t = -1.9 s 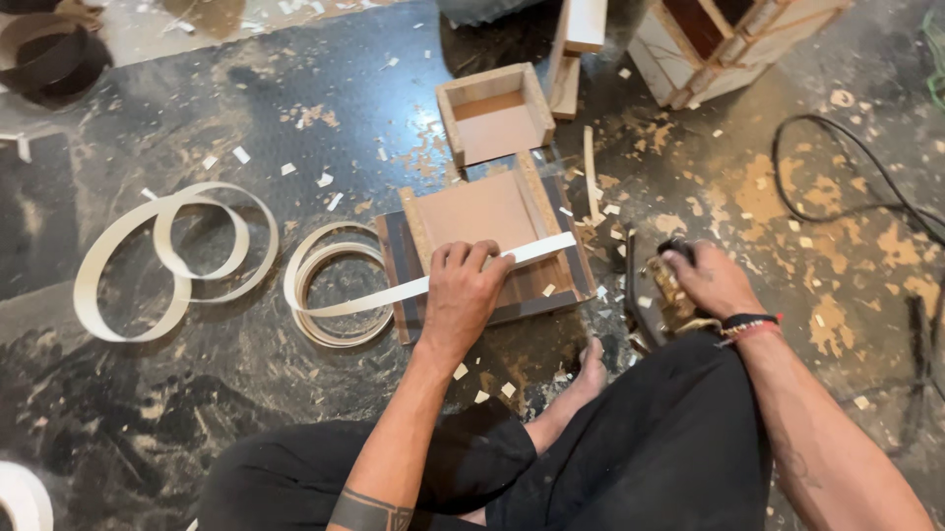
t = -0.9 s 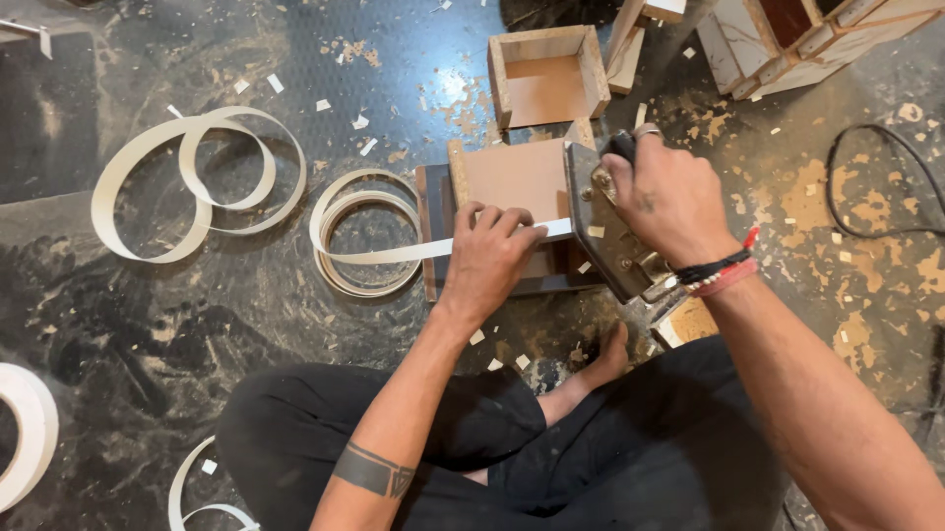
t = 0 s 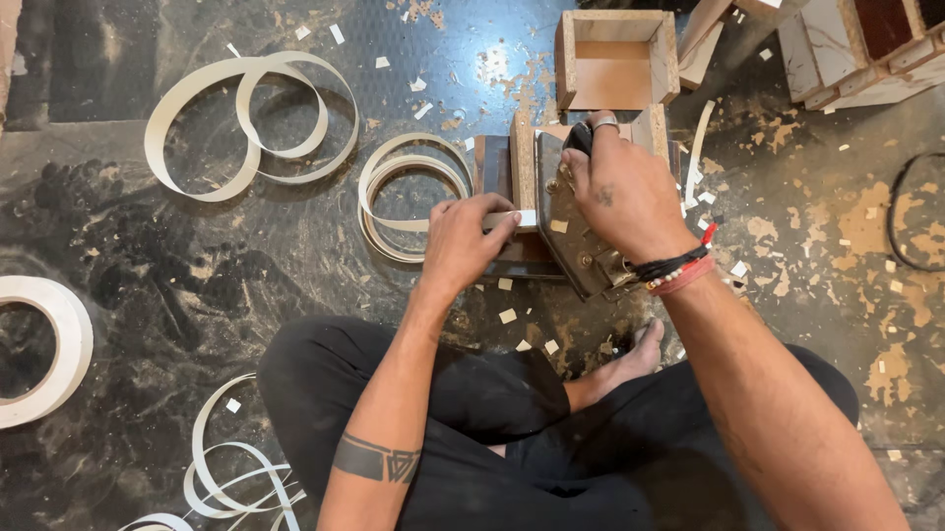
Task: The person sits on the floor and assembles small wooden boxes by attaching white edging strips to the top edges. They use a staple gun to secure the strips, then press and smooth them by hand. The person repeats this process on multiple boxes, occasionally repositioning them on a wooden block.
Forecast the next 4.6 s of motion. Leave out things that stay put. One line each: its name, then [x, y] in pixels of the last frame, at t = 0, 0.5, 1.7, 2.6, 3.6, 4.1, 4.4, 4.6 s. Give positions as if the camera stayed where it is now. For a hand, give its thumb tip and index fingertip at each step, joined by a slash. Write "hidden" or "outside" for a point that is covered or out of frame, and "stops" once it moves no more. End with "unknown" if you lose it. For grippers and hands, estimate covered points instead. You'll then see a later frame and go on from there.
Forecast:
three-sided wooden drawer box with white edging: [576, 171] [576, 171] [576, 171] [576, 171] [594, 166] [603, 169] [612, 167] [612, 165]
metal clothes iron with black handle: [588, 218] [584, 221] [594, 219] [602, 220] [637, 223] [696, 228] [779, 237] [787, 266]
tight coil of white edge banding: [415, 198] [414, 199] [416, 203] [417, 216] stops
left hand: [514, 216]/[510, 214] [518, 216]/[511, 215] [528, 227]/[523, 219] [494, 231]/[486, 214] [540, 244]/[537, 201] [563, 245]/[571, 211] [582, 229]/[588, 206] [580, 230]/[585, 207]
right hand: [568, 152]/[594, 124] [571, 162]/[595, 124] [571, 161]/[598, 139] [571, 167]/[586, 127] [614, 169]/[637, 126] [681, 171]/[704, 131] [773, 176]/[800, 146] [762, 220]/[790, 189]

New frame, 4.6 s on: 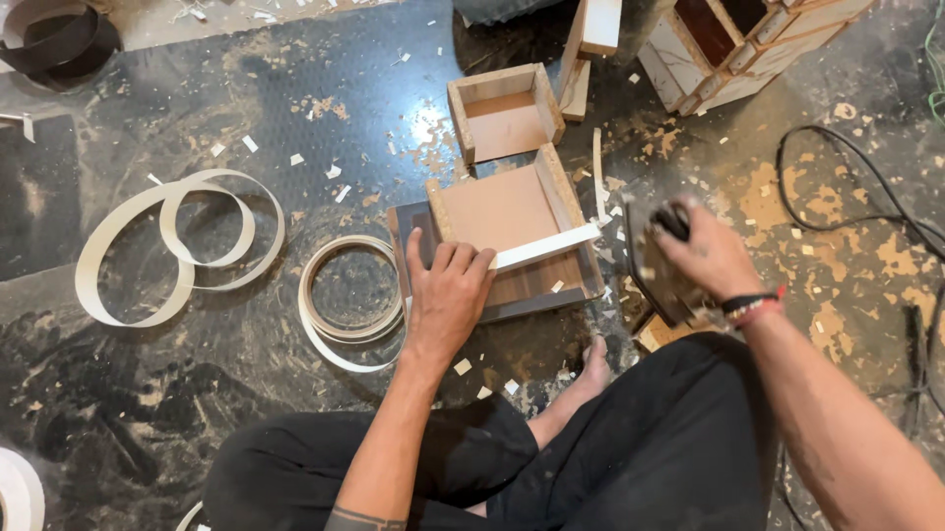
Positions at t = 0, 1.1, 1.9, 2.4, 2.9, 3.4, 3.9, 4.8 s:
three-sided wooden drawer box with white edging: [505, 209] [500, 211] [517, 208] [526, 207] [525, 209] [524, 210] [527, 212] [505, 206]
metal clothes iron with black handle: [667, 265] [683, 299] stops
left hand: [490, 274]/[488, 253] [476, 287]/[442, 238] [487, 278]/[442, 225] [497, 272]/[456, 221] [495, 274]/[453, 223] [495, 276]/[454, 225] [495, 277]/[453, 226] [529, 283]/[521, 254]
right hand: [647, 227]/[665, 194] [432, 229]/[434, 158] [431, 206]/[438, 152] [596, 143]/[610, 118] [611, 219]/[604, 229] [598, 231]/[614, 235] [600, 226]/[600, 229] [571, 251]/[591, 206]

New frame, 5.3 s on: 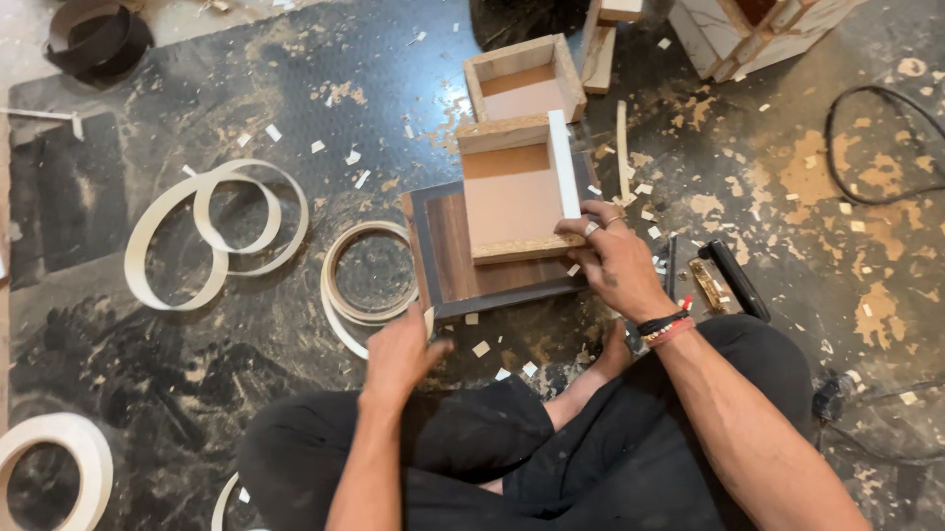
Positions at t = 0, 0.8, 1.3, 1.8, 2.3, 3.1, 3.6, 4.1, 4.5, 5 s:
three-sided wooden drawer box with white edging: [518, 189] [508, 191] [505, 189] [503, 184] [500, 180] [500, 184] [497, 185] [485, 183] stops
metal clothes iron with black handle: [715, 283] [715, 283] [715, 283] [715, 283] [715, 283] [717, 269] [607, 234] [532, 244] [483, 257] [486, 262]
left hand: [444, 344]/[413, 322] [514, 280]/[506, 260] [507, 266]/[508, 245] [509, 258]/[512, 235] [523, 254]/[530, 241] [513, 262]/[526, 247] [523, 260]/[526, 249] [471, 272]/[471, 259] [452, 267]/[451, 262] [464, 261]/[462, 265]
right hand: [578, 254]/[563, 231] [535, 289]/[535, 270] [585, 233]/[587, 222] [578, 235]/[579, 217] [578, 232]/[581, 214] [703, 237]/[726, 224] [599, 189]/[613, 159] [528, 200]/[549, 171] [479, 215]/[508, 196] [486, 212]/[506, 182]

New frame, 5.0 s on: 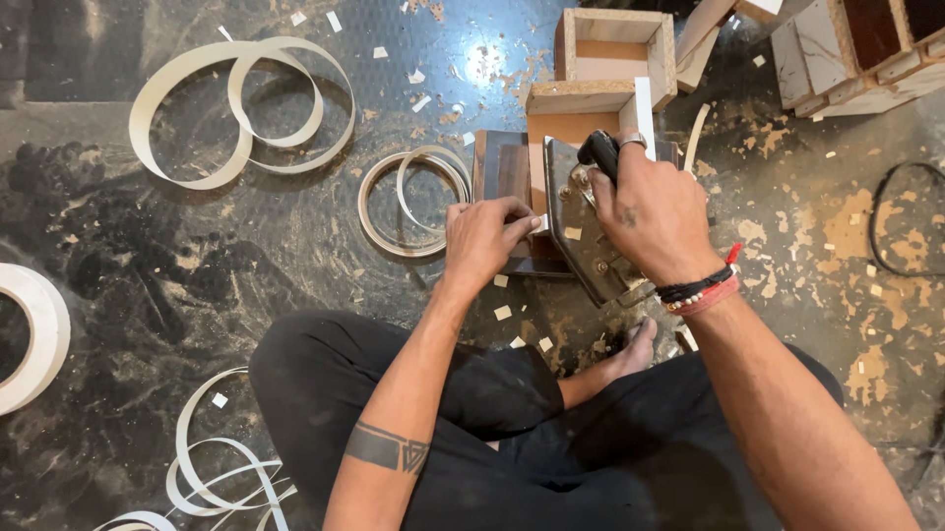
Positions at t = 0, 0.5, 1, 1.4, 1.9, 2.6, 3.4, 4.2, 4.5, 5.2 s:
three-sided wooden drawer box with white edging: [583, 142] [583, 142] [583, 142] [583, 142] [583, 142] [583, 142] [598, 154] [599, 155] [590, 155] [583, 150]
metal clothes iron with black handle: [596, 224] [597, 225] [597, 226] [599, 221] [605, 222] [651, 243] [704, 241] [752, 313] stops
left hand: [536, 219]/[529, 223] [535, 221]/[529, 224] [552, 223]/[552, 210] [538, 282]/[538, 272] [511, 245]/[509, 211] [512, 248]/[516, 232] [574, 242]/[579, 221] [569, 234]/[577, 222] [559, 237]/[554, 203] [530, 221]/[524, 178]
right hand: [594, 173]/[622, 147] [592, 174]/[620, 152] [593, 174]/[619, 150] [590, 177]/[620, 165] [600, 186]/[627, 173] [649, 198]/[665, 175] [702, 202]/[718, 158] [742, 281]/[764, 279] [660, 174]/[675, 134] [463, 202]/[469, 127]

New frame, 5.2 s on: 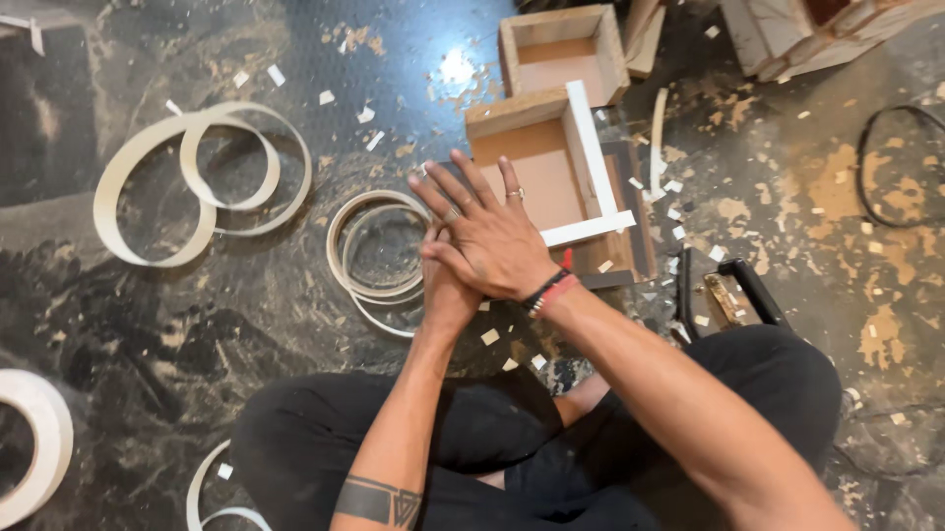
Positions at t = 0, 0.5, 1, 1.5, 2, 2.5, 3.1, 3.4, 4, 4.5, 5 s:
three-sided wooden drawer box with white edging: [537, 165] [541, 170] [545, 171] [552, 174] [553, 174] [551, 173] [552, 177] [555, 176] [555, 179] [557, 179] [559, 207]
left hand: [494, 248]/[479, 206] [522, 265]/[515, 249] [525, 267]/[516, 246] [527, 266]/[515, 245] [527, 265]/[517, 247] [529, 265]/[515, 246] [528, 266]/[516, 248] [528, 265]/[516, 246] [523, 264]/[511, 246] [526, 265]/[510, 248] [618, 316]/[606, 271]
right hand: [413, 249]/[404, 174] [533, 253]/[529, 194] [544, 215]/[554, 144] [648, 161]/[634, 133] [637, 220]/[638, 220] [618, 226]/[634, 223] [628, 210]/[628, 207] [629, 208]/[630, 207] [609, 219]/[622, 213] [655, 193]/[638, 194] [639, 223]/[663, 187]

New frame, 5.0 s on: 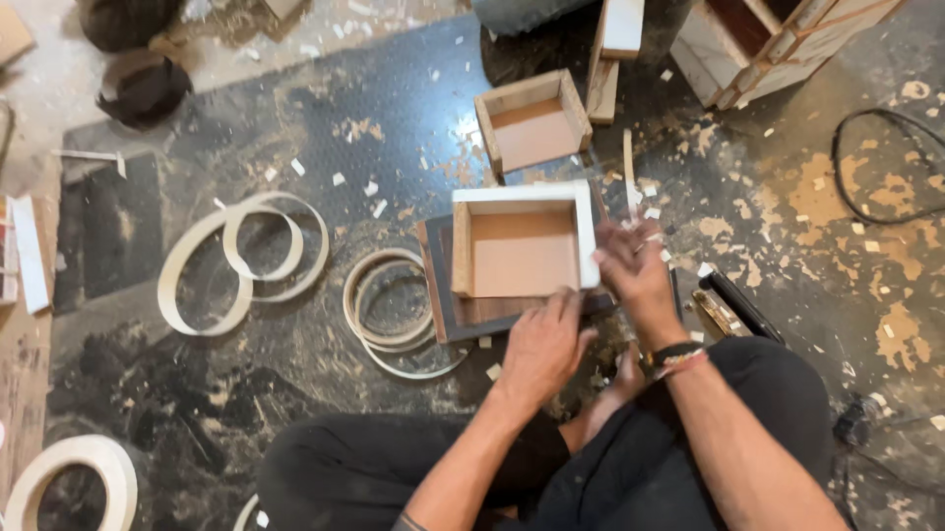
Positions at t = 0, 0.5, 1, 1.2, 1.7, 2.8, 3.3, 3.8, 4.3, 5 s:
three-sided wooden drawer box with white edging: [523, 243] [527, 239] [530, 214] [529, 214] [530, 212] [529, 205] [525, 205] [524, 207] [517, 204] [505, 203]
metal clothes iron with black handle: [721, 310] [721, 310] [721, 310] [721, 310] [721, 310] [721, 310] [715, 311] [730, 286] [613, 255] [543, 268]
left hand: [592, 335]/[575, 294] [473, 300]/[489, 268] [474, 342]/[472, 330] [444, 379]/[437, 351] [418, 330]/[420, 320] [546, 275]/[544, 254] [544, 273]/[545, 254] [537, 277]/[545, 254] [534, 274]/[544, 253] [490, 288]/[484, 269]
right hand: [590, 248]/[609, 215] [592, 232]/[616, 196] [581, 270]/[572, 245] [577, 274]/[571, 249] [590, 272]/[576, 248] [587, 261]/[584, 242] [704, 265]/[734, 261] [718, 235]/[736, 217] [599, 194]/[622, 185] [519, 216]/[547, 203]

